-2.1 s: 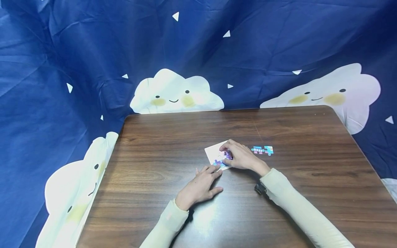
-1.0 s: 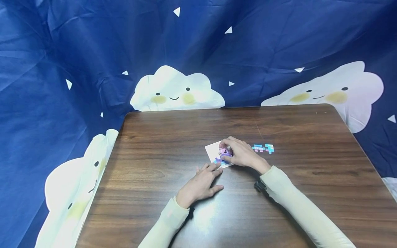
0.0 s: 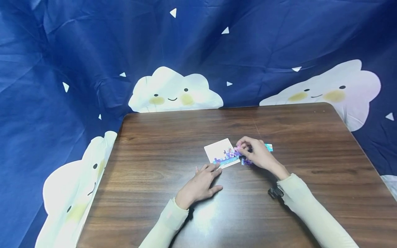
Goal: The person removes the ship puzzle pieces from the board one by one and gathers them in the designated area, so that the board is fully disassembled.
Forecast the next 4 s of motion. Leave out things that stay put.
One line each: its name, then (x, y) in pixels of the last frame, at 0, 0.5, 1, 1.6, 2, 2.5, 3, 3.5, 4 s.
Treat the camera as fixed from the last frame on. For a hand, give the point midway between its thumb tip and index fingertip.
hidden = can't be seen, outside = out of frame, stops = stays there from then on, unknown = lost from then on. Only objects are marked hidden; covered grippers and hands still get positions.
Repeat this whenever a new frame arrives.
pink and purple cross-shaped puzzle piece: (238, 151) (254, 155) (259, 161) stops
right hand: (242, 148) (258, 153) (263, 156) (263, 156) (261, 154) (249, 148) (235, 147) (232, 150) (233, 152)

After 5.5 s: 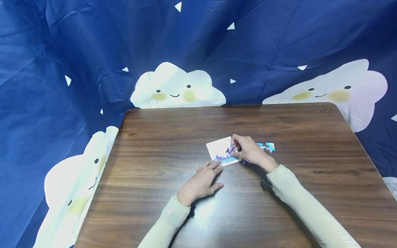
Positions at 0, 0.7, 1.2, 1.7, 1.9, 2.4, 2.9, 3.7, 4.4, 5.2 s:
purple and pink edge puzzle piece: (231, 150) (233, 152) (233, 152) (238, 150) (246, 148) (266, 156) (271, 158) stops
right hand: (236, 150) (237, 151) (238, 153) (244, 149) (252, 149) (267, 151) (276, 156) (278, 157) (270, 149) (235, 150)

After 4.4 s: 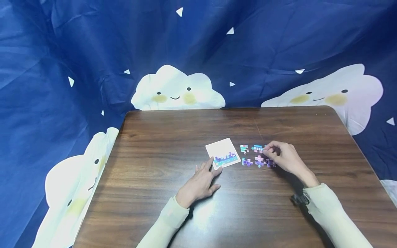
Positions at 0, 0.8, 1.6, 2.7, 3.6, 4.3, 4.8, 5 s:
blue and purple corner puzzle piece: (219, 162) (219, 162) (219, 161) (220, 161) (221, 160) (234, 159) (243, 169) (245, 170)
right hand: (269, 151) (234, 152) (224, 157) (224, 157) (225, 157) (238, 155) (248, 166) (250, 167)

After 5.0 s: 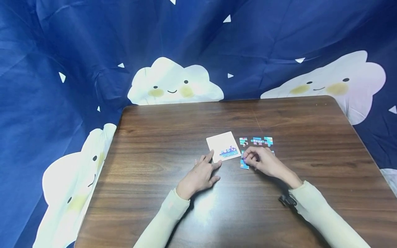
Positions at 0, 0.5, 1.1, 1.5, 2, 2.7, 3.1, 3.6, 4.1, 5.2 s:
blue and purple edge puzzle piece: (225, 153) (225, 153) (225, 153) (225, 153) (225, 153) (226, 154) (226, 154) (226, 154) (226, 153) (239, 154)
right hand: (250, 160) (250, 162) (250, 162) (246, 155) (233, 148) (229, 151) (230, 154) (230, 154) (231, 155) (239, 155)

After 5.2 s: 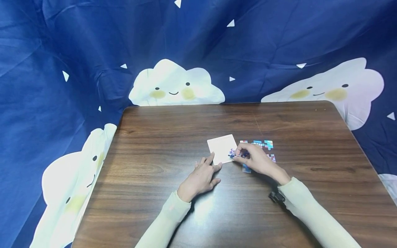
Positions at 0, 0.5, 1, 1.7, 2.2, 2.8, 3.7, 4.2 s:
blue and purple edge puzzle piece: (240, 156) (252, 161) (257, 165) (260, 167) stops
right hand: (240, 158) (256, 161) (262, 164) (265, 166) (263, 163) (254, 152) (238, 149) (237, 150)

